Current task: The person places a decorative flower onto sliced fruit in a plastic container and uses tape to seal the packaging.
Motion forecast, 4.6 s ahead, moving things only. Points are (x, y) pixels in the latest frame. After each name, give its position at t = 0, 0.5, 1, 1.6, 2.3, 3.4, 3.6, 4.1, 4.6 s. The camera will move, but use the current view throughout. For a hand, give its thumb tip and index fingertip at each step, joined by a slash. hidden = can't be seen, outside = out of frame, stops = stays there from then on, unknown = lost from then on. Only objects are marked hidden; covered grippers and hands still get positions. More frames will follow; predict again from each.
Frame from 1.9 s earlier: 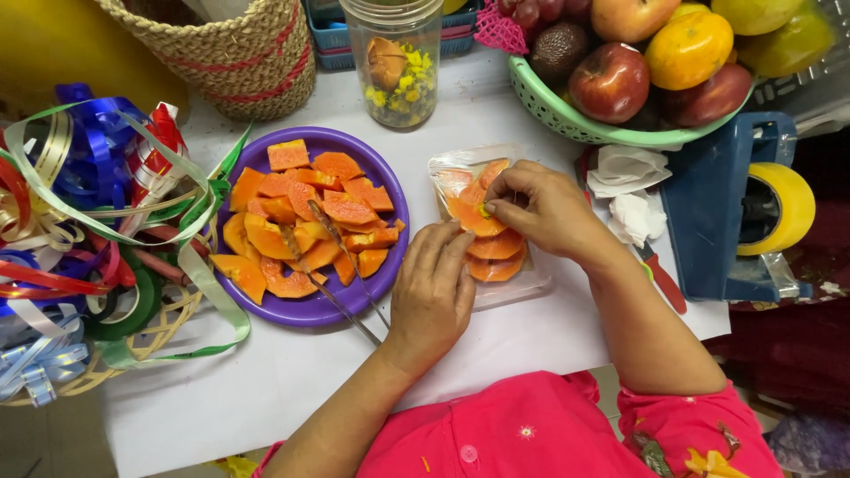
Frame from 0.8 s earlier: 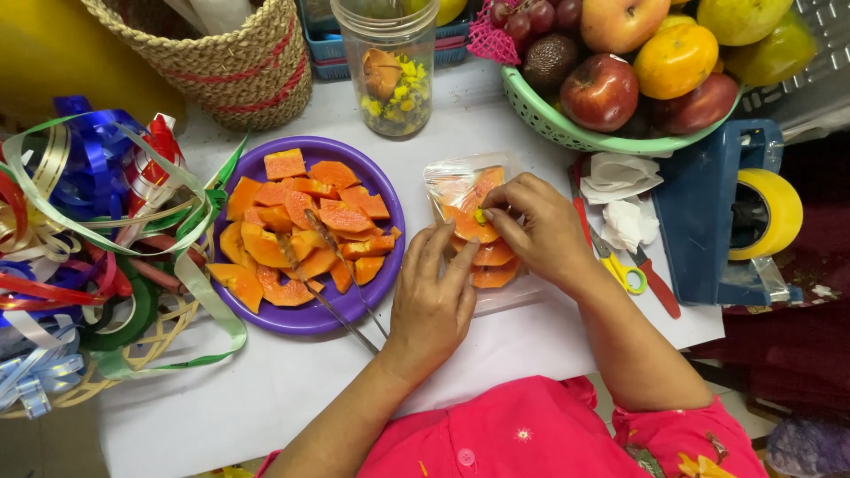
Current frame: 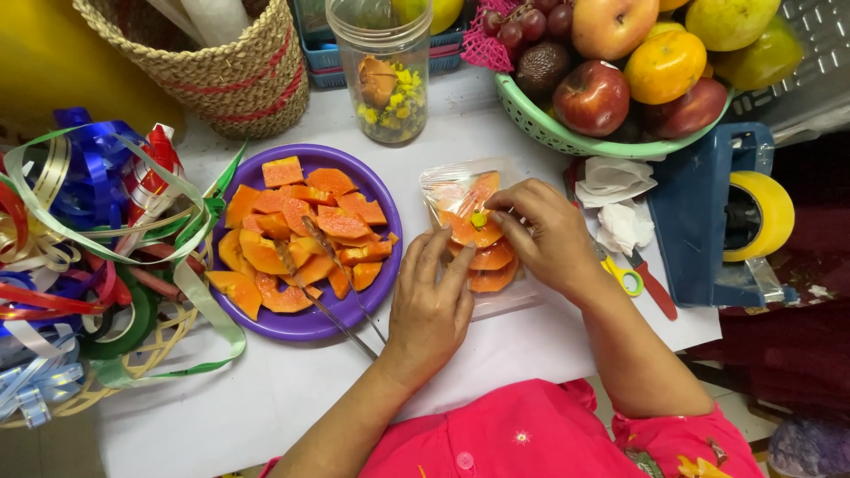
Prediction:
left hand: (460, 280)/(472, 246) (461, 280)/(473, 246) (463, 281)/(474, 246) (467, 284)/(473, 242) (480, 258)/(478, 215) (483, 251)/(480, 214) (482, 251)/(481, 215) (481, 246)/(477, 199) (458, 242)/(462, 216)
right hand: (492, 213)/(487, 206) (483, 223)/(483, 218) (498, 213)/(492, 209) (545, 208)/(539, 198) (536, 205)/(537, 200) (550, 197)/(549, 188) (546, 197)/(544, 188) (539, 210)/(540, 197) (504, 228)/(494, 217)

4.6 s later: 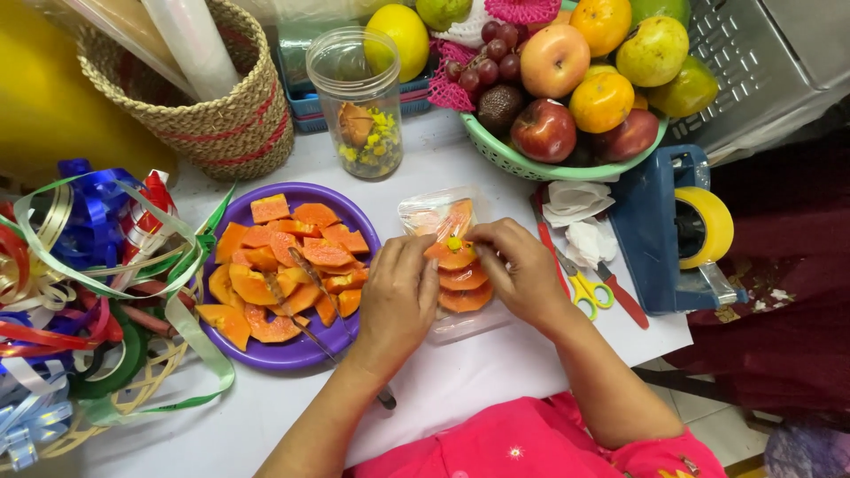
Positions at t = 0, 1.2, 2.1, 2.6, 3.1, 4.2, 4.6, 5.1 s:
small yellow flower: hidden (431, 256) hidden hidden hidden (451, 265) (441, 255) (433, 249)
left hand: (436, 262)/(439, 239) (421, 259)/(432, 249) (434, 274)/(446, 268) (435, 273)/(446, 266) (428, 264)/(440, 253) (447, 265)/(449, 252) (434, 259)/(436, 251) (424, 254)/(427, 244)
right hand: (478, 248)/(468, 239) (517, 259)/(511, 253) (455, 241)/(457, 241) (452, 241)/(455, 240) (470, 242)/(462, 235) (460, 265)/(457, 260) (623, 260)/(619, 257) (737, 296)/(729, 283)

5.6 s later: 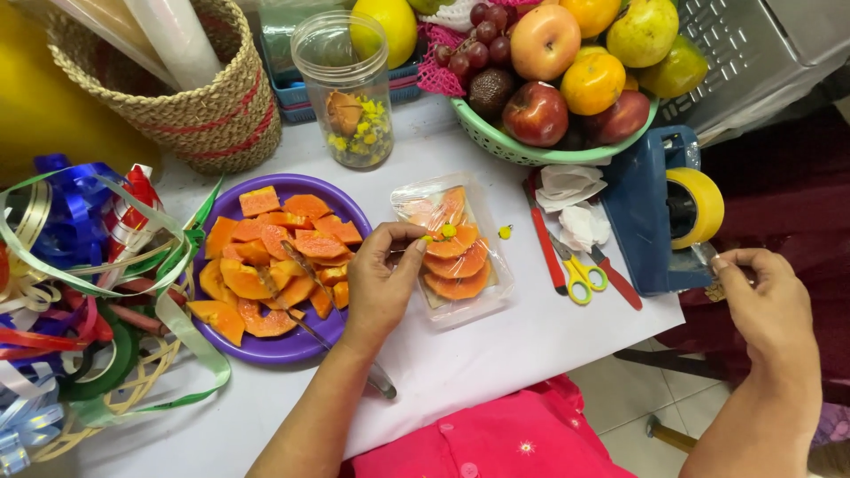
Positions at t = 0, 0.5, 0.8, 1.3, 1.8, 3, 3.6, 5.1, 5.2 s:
right hand: (723, 262)/(715, 261) (724, 261)/(717, 272) (727, 262)/(720, 273) (725, 264)/(719, 273) (725, 263)/(716, 273) (721, 270)/(719, 268) (722, 268)/(717, 267) (724, 272)/(762, 250) (723, 275)/(758, 256)

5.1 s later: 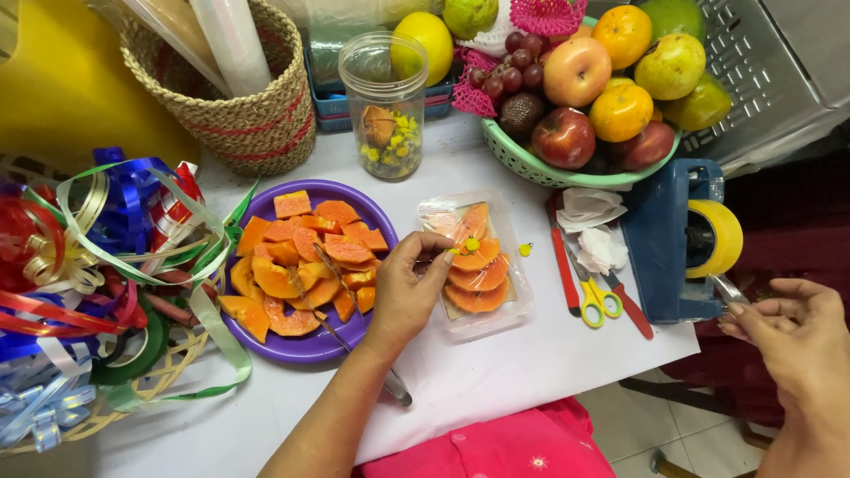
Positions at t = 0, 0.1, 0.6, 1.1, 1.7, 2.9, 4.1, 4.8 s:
strip of clear tape: (726, 289) (726, 291) (727, 292) (727, 292) (727, 292) (729, 295) (611, 266) (475, 266)
left hand: (448, 255)/(450, 247) (448, 255)/(451, 247) (449, 255)/(453, 247) (449, 255)/(452, 247) (448, 255)/(451, 246) (448, 255)/(452, 247) (449, 256)/(455, 248) (459, 266)/(471, 261)
right hand: (740, 303)/(778, 283) (738, 306)/(774, 289) (732, 304)/(754, 305) (731, 306)/(717, 323) (729, 312)/(725, 319) (735, 318)/(734, 318) (631, 263)/(619, 261) (495, 248)/(483, 260)

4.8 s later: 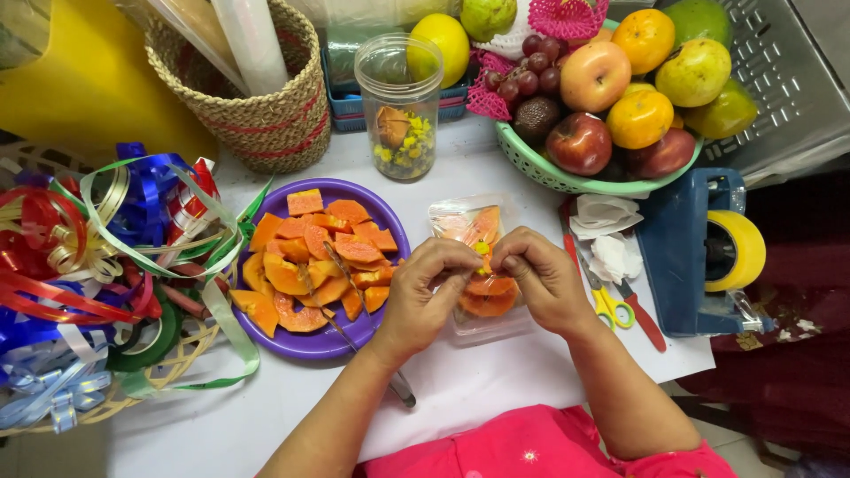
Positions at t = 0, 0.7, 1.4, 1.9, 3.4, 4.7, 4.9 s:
left hand: (467, 269)/(480, 264) (467, 266)/(472, 258) (459, 263)/(461, 267) (460, 266)/(467, 263) (460, 268)/(461, 265) (458, 265)/(460, 253) (460, 266)/(460, 254)
right hand: (505, 252)/(492, 264) (482, 259)/(475, 261) (472, 262)/(469, 260) (473, 262)/(469, 260) (482, 259)/(480, 262) stops

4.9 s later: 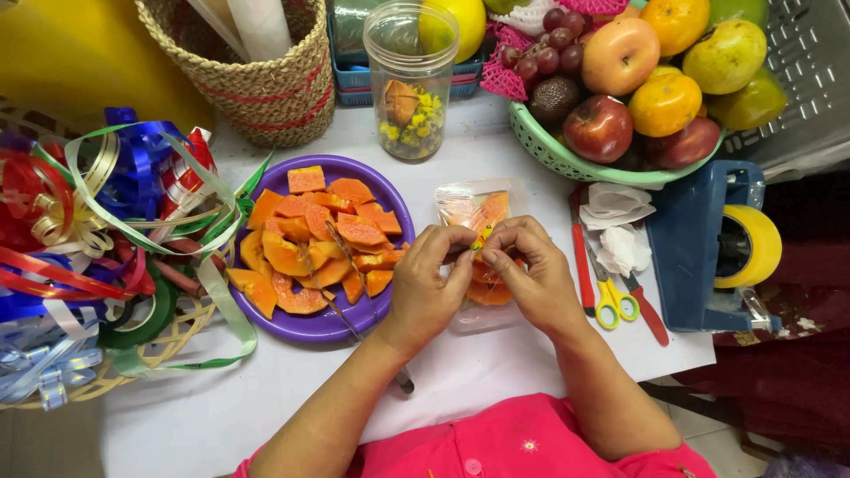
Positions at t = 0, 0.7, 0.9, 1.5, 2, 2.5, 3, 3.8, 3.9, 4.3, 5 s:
small yellow flower: (477, 243) hidden hidden hidden (488, 253) (482, 254) (493, 254) (485, 251) (488, 252) (487, 252) (482, 247)
strip of clear tape: (478, 252) hidden hidden hidden (488, 259) (483, 258) (497, 255) hidden hidden hidden hidden
left hand: (470, 251)/(471, 239) (477, 253)/(487, 247) (477, 254)/(488, 245) (481, 262)/(484, 248) (482, 257)/(480, 242) (475, 256)/(477, 244) (483, 258)/(491, 246) (481, 261)/(482, 240) (484, 262)/(483, 241) (484, 261)/(480, 237) (475, 255)/(478, 242)
right hand: (488, 249)/(489, 253) (488, 248)/(491, 252) (488, 249)/(493, 251) (491, 252)/(509, 235) (502, 249)/(504, 232) (491, 251)/(495, 234) (510, 242)/(507, 241) (637, 254)/(619, 257) (693, 263)/(685, 263) (796, 317)/(808, 314) (769, 326)/(777, 310)

